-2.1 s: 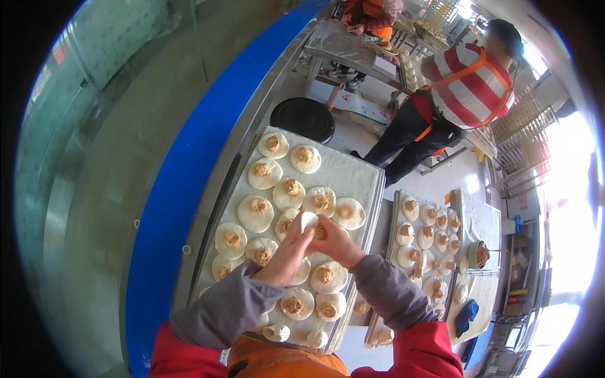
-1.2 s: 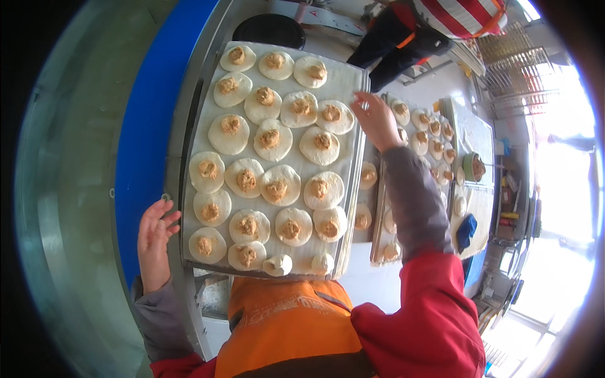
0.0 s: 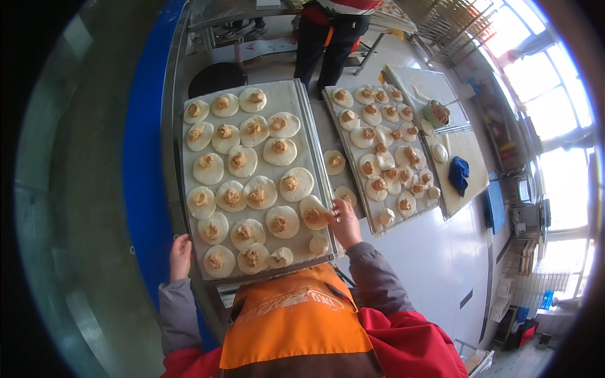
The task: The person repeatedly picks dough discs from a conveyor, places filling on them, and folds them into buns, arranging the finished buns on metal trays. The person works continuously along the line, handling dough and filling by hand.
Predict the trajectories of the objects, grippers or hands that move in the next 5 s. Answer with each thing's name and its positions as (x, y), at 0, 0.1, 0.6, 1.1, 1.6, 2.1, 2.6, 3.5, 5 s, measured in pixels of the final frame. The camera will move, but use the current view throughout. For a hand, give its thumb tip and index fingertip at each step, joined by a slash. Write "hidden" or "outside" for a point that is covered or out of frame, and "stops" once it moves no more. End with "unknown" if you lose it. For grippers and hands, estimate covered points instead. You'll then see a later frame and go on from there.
wire tray of filled dough discs: (251, 178) (252, 178) (254, 175) (254, 176) (252, 180) (248, 179) (259, 177) (483, 179) (465, 165)
left hand: (188, 242)/(187, 235) (193, 245)/(191, 238) (203, 241)/(199, 241) (202, 249)/(198, 246) (203, 261)/(197, 256) (198, 256)/(200, 258) (189, 255)/(190, 252) (429, 198)/(424, 201) (406, 212)/(403, 205)
right hand: (325, 216)/(332, 204) (332, 225)/(335, 221) (334, 233)/(337, 227) (324, 213)/(326, 205) (339, 244)/(339, 240) (341, 241)/(339, 245) (336, 234)/(328, 238) (478, 248)/(475, 247) (492, 223)/(493, 220)

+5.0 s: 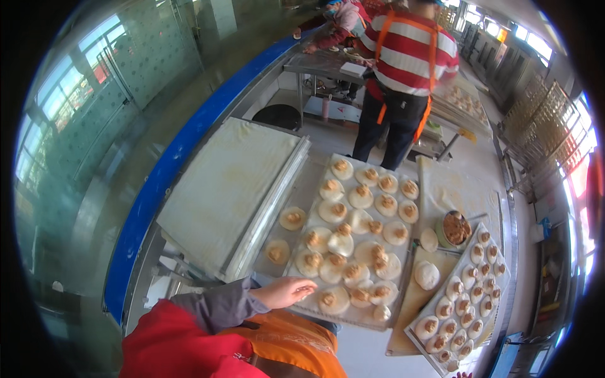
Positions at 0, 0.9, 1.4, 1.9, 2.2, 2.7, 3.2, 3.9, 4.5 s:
pleated bun: (453, 366) (453, 366) (453, 366) (453, 366) (453, 366) (453, 366) (447, 346) (265, 282) (171, 213)
cloth-lined metal tray: (227, 194) (227, 194) (246, 195) (242, 198) (238, 198) stops
left hand: (311, 294)/(316, 287) (187, 211)/(189, 206) (191, 223)/(188, 214) (191, 231)/(189, 219) (183, 218)/(183, 205) (201, 216)/(205, 205) (228, 256)/(234, 246) (295, 280)/(304, 272) (229, 245)/(238, 235)
right hand: outside/(466, 377) (300, 235)/(298, 232) (298, 259)/(306, 252) (287, 253)/(283, 257) (272, 257)/(288, 255) (323, 302)/(330, 294) (444, 346)/(453, 338) (292, 292)/(304, 275) (226, 246)/(225, 235)

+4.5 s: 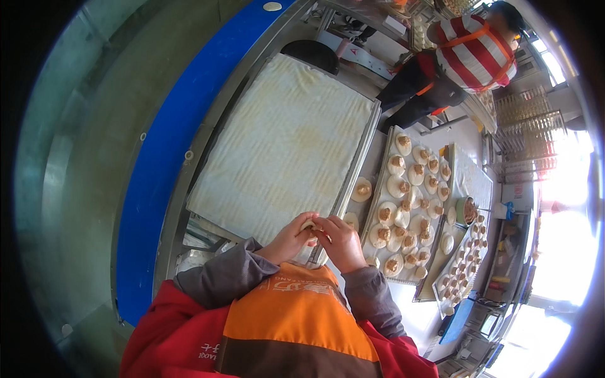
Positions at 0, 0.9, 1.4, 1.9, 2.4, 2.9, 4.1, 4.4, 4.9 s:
pleated bun: (310, 229) (306, 233) (301, 239) (285, 240) (269, 246) (259, 237) (150, 257) (322, 234) (429, 255)
plain dough disc: (272, 7) (272, 7) (272, 7) (272, 7) (272, 7) (272, 7) (156, 242) (413, 233) (440, 220)
left hand: (312, 228)/(320, 214) (308, 215)/(320, 224) (307, 210)/(316, 233) (294, 223)/(304, 228) (286, 216)/(299, 241) (269, 216)/(286, 228) (170, 254)/(155, 250) (265, 221)/(253, 204) (367, 236)/(370, 237)
right hand: (318, 233)/(317, 220) (319, 236)/(320, 228) (317, 237)/(317, 231) (309, 238)/(307, 231) (296, 243)/(293, 236) (288, 237)/(289, 232) (163, 248)/(157, 239) (417, 235)/(415, 229) (449, 219)/(447, 216)

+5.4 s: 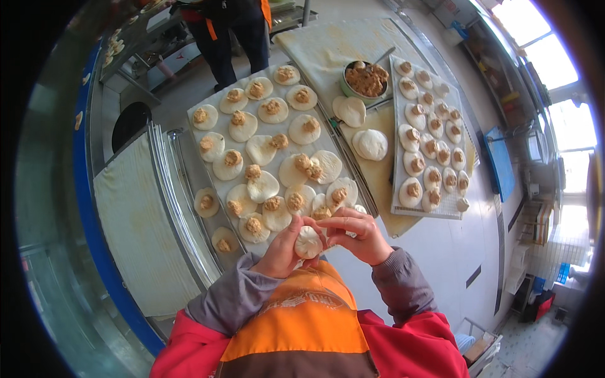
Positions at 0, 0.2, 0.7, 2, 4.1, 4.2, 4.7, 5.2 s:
pleated bun: (308, 243) (324, 251) (359, 248) (445, 211) hidden hidden hidden hidden
lump of meat filling: hidden hidden hidden hidden (152, 274) (152, 273) (162, 268) (166, 265)
dough disc with filling: hidden hidden hidden (89, 239) (146, 334) (144, 328) (142, 293) (142, 293)
dough disc with filling: hidden hidden hidden (120, 315) (120, 315) (120, 315) (149, 336) (174, 362)
left hand: (291, 214)/(318, 230) (315, 221)/(336, 242) (328, 226)/(344, 234) (267, 235)/(273, 233) (157, 343)/(152, 335) (154, 334)/(149, 324) (158, 335)/(152, 334) (181, 361)/(176, 362)
right hand: (329, 242)/(321, 228) (332, 255)/(324, 245) (345, 251)/(347, 236) (438, 212)/(440, 207) (148, 273)/(151, 270) (149, 272)/(151, 270) (158, 268)/(160, 263) (163, 263)/(164, 260)

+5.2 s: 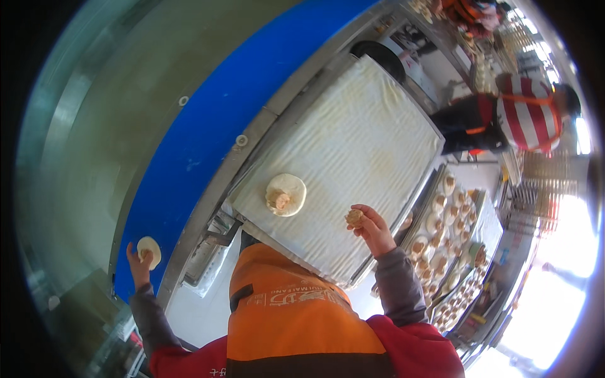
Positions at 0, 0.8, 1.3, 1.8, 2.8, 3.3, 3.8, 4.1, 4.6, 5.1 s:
cloth-lined metal tray: (340, 170) (340, 170) (340, 170) (349, 159) (341, 178) (342, 171) (354, 166) stops
lump of meat filling: (354, 218) (415, 289) (477, 256) hidden hidden hidden hidden hidden hidden hidden
dough disc with filling: (285, 195) (285, 195) (285, 195) (285, 195) (285, 195) (285, 195) (294, 201) (298, 206) (275, 203) (260, 203)
dough disc with filling: (148, 252) (322, 233) (329, 234) (329, 234) (329, 234) (329, 234) (328, 234) (321, 239) (315, 251) (305, 249)
left hand: (150, 253)/(140, 245) (289, 222)/(299, 205) (252, 226)/(258, 213) (337, 278)/(344, 265) (340, 284)/(346, 277) (336, 290)/(345, 280) (282, 214)/(280, 182) (280, 220)/(288, 196) (275, 219)/(278, 188) (251, 214)/(250, 191)
right hand: (361, 217)/(351, 210) (424, 288)/(421, 281) (469, 260)/(474, 261) (426, 143)/(433, 138) (432, 131)/(434, 130) (439, 135)/(448, 132) (325, 236)/(332, 214) (314, 241)/(323, 226) (315, 253)/(320, 235) (275, 214)/(271, 194)

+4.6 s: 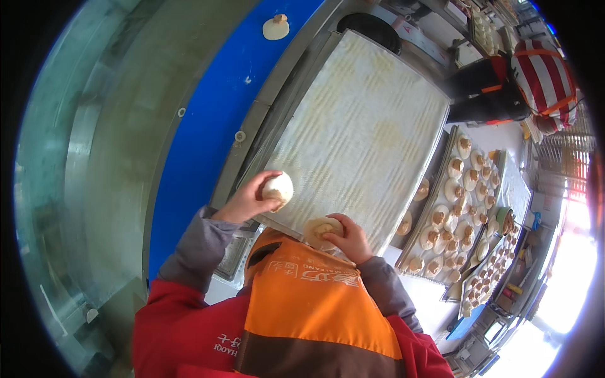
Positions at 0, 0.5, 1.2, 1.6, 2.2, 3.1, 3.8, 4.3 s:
dough disc with filling: (277, 190) (263, 192) (271, 187) (234, 190) (274, 202) stops
dough disc with filling: (276, 27) (276, 27) (276, 27) (276, 27) (276, 27) (158, 291) (168, 316) (270, 266)
dough disc with filling: hidden hidden outside outside outside (223, 106) (176, 192) (335, 203)
left hand: (280, 205)/(280, 175) (259, 204)/(254, 183) (229, 199)/(229, 188) (239, 221)/(229, 205) (203, 227)/(189, 218) (181, 300)/(174, 298) (186, 327)/(182, 326) (269, 271)/(270, 256)
right hand: (326, 235)/(330, 215) (281, 201)/(275, 182) (280, 181)/(285, 175) (249, 188)/(248, 176) (329, 133)/(323, 124) (230, 98)/(238, 83) (194, 193)/(187, 179) (346, 204)/(337, 187)

